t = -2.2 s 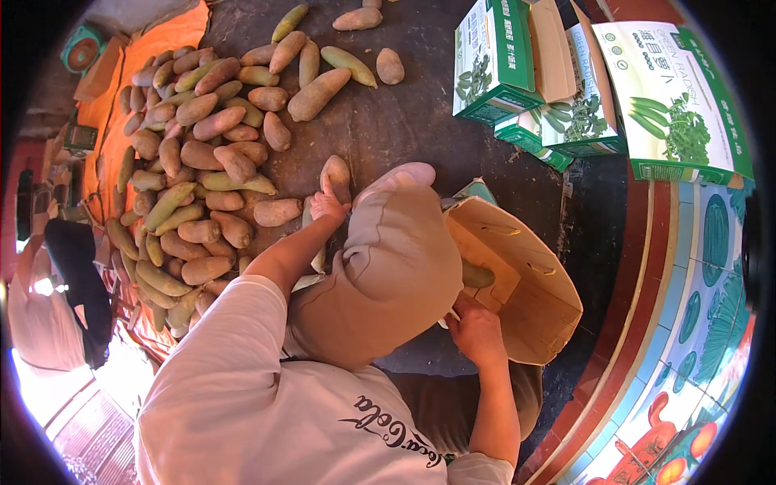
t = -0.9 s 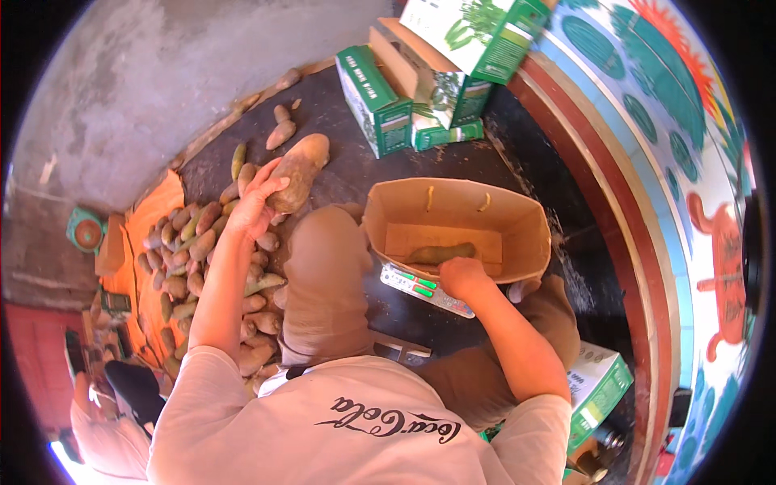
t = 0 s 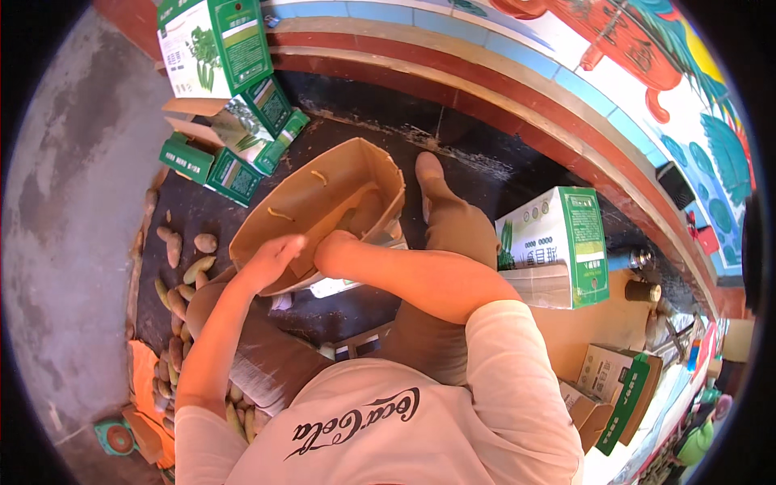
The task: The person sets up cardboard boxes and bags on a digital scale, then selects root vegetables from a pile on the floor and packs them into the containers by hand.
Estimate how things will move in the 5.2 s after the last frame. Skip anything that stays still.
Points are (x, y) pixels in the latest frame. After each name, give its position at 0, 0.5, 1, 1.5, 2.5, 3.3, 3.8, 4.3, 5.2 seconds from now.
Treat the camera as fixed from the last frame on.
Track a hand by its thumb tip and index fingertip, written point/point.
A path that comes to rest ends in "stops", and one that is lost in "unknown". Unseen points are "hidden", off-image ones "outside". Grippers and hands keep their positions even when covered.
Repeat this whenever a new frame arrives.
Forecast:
open cardboard box with rope handles: (318, 216) (318, 213) (321, 214) (325, 213) (336, 210) stops
green and white printed carton: (552, 247) (552, 247) (552, 243) (567, 274) (599, 271) stops
tapered brown radish: hidden hidden hidden hidden hidden (275, 334) (237, 299) (241, 304) (241, 304)
left hand: (306, 252)/(304, 239) (298, 287)/(296, 280) (303, 285)/(298, 282) (303, 282)/(305, 282) (281, 332)/(279, 329) (312, 347)/(308, 334) (304, 348)/(289, 338) (341, 362)/(332, 345) (335, 349)/(334, 344)
right hand: (339, 270)/(338, 265) (491, 201)/(498, 184) (588, 273)/(580, 267) (576, 267)/(580, 261) (528, 156)/(532, 164) (355, 215)/(355, 209) (352, 233)/(350, 223) (352, 240)/(349, 229) (350, 243)/(346, 233)

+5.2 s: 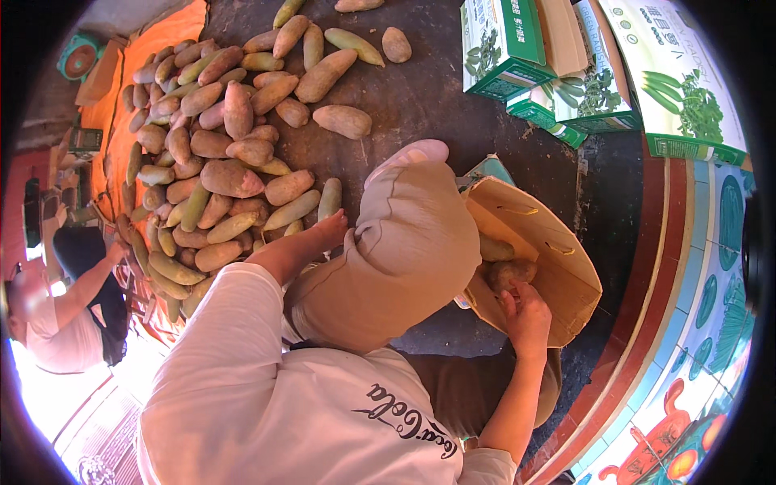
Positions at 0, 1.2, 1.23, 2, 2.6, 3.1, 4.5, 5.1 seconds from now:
open cardboard box with rope handles: (531, 261) (520, 256) (520, 256) (514, 233) (519, 242) (525, 247) (523, 254) (520, 257)
thick yellow-green radish: hidden (354, 33) (377, 33) (490, 236) (507, 219) stops
left hand: (336, 241)/(340, 235) (359, 81)/(335, 19) (385, 81)/(359, 9) (494, 254)/(518, 227) (456, 244)/(453, 242) (466, 246)/(475, 242) (394, 231)/(391, 212) (379, 247)/(375, 224)
right hand: (508, 295)/(516, 285) (477, 299)/(491, 291) (475, 300)/(490, 290) (485, 296)/(494, 293) (490, 298)/(500, 297) (491, 299)/(500, 299) (475, 302)/(485, 298) (473, 307)/(484, 299)

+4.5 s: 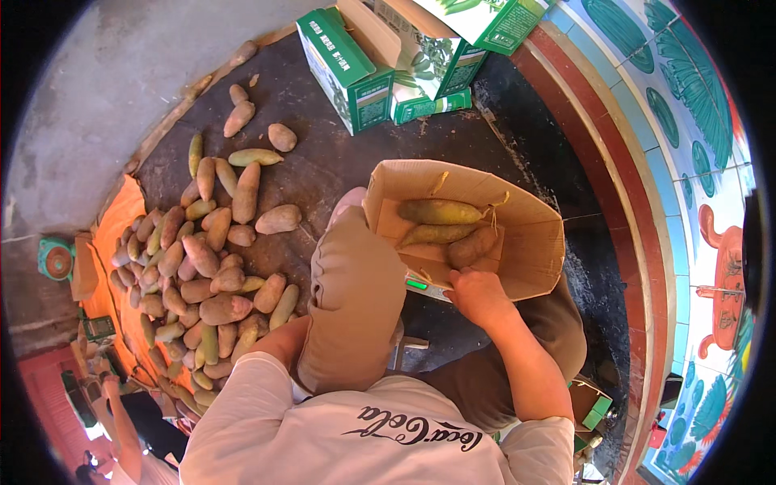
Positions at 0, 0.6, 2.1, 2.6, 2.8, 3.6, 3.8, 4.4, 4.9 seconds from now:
large reddish-brown radish: hidden hidden (251, 181) (414, 221) (403, 230) (423, 250) stops
left hand: (360, 282)/(350, 269) (357, 302)/(345, 286) (241, 208)/(206, 165) (407, 232)/(415, 186) (395, 241)/(407, 202) (257, 205)/(253, 196) (277, 263)/(276, 257) (334, 327)/(331, 320) (324, 344)/(320, 334)
right hand: (450, 296)/(459, 286) (451, 301)/(457, 288) (442, 278)/(439, 273) (438, 280)/(434, 272) (434, 280)/(433, 274) (447, 277)/(442, 275) (449, 278)/(444, 276) (446, 284)/(446, 275) (450, 288)/(449, 275)

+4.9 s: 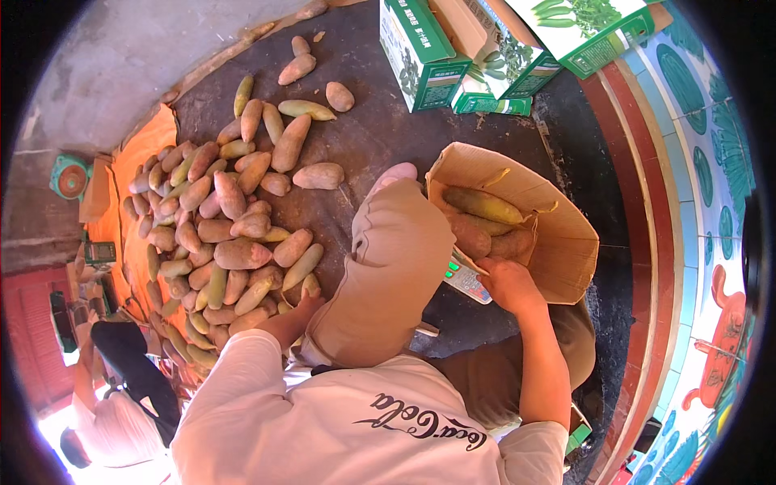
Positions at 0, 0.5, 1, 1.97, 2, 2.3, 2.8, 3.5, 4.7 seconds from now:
open cardboard box with rope handles: (513, 221) (514, 220) (511, 220) (507, 215) (509, 217) (509, 216) (511, 219) (523, 233) (518, 231)
long green radish: (312, 287) (312, 291) (338, 268) (473, 152) (480, 162) (499, 227) stops
left hand: (332, 311)/(329, 300) (334, 309)/(333, 297) (315, 287)/(313, 274) (479, 191)/(494, 139) (485, 194)/(502, 150) (474, 175)/(489, 148) (309, 219)/(307, 213) (289, 283)/(285, 271) (265, 266)/(260, 257)

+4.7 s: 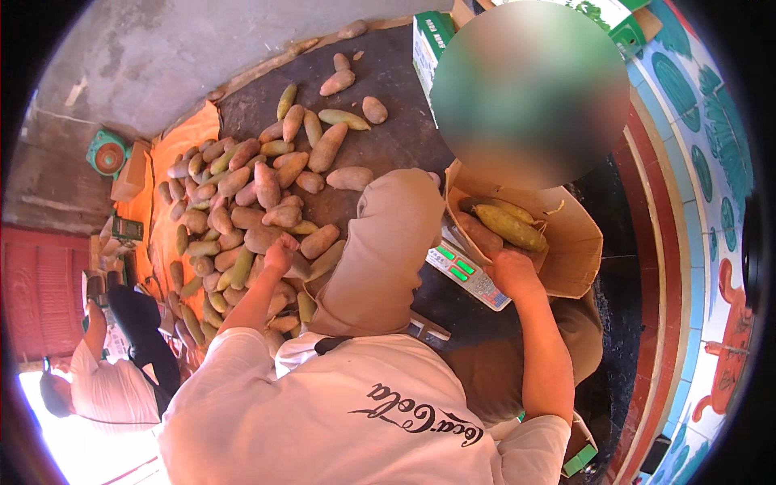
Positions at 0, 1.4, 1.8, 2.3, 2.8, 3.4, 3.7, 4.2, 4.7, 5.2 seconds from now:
open cardboard box with rope handles: (526, 230) (526, 223) (527, 223) (523, 222) (522, 220) (520, 218) (520, 216) (520, 215) (521, 218) (519, 221)
slender yellow-green radish: (306, 306) (419, 124) (468, 201) stops
pale green radish with root tail: (326, 261) (326, 261) (326, 261) (326, 261) (326, 261) (339, 266) (331, 272) (318, 283) (324, 279) (331, 154)
left hand: (289, 257)/(285, 248) (388, 123)/(389, 101) (483, 162)/(494, 142) (362, 150)/(363, 137) (327, 247)/(326, 247) (340, 282)/(341, 266) (353, 279)/(361, 259) (353, 282)/(359, 273) (327, 272)/(327, 261) (300, 164)/(285, 149)
right hand: (488, 269)/(495, 263) (533, 243)/(540, 241) (530, 248)/(536, 247) (529, 250)/(536, 247) (513, 255)/(520, 253) (494, 258)/(501, 254) (486, 259)/(492, 256) (483, 261)/(488, 253) (479, 266)/(488, 259) (472, 269)/(482, 260)

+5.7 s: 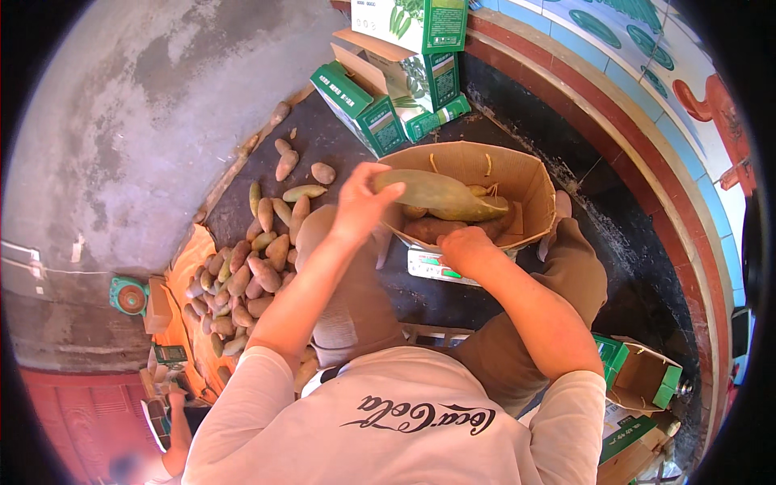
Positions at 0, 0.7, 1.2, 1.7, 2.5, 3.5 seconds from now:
pale green radish with root tail: (434, 194) hidden hidden hidden hidden (458, 242)
left hand: (402, 187)/(394, 168) (297, 204)/(294, 192) (314, 177)/(309, 163) (312, 184)/(307, 172) (313, 180)/(311, 174) (337, 173)/(335, 167)
right hand: (445, 263)/(452, 251) (455, 256)/(463, 250) (451, 235)/(465, 232) (454, 237)/(465, 232) (454, 232)/(462, 225) (455, 222)/(465, 220)

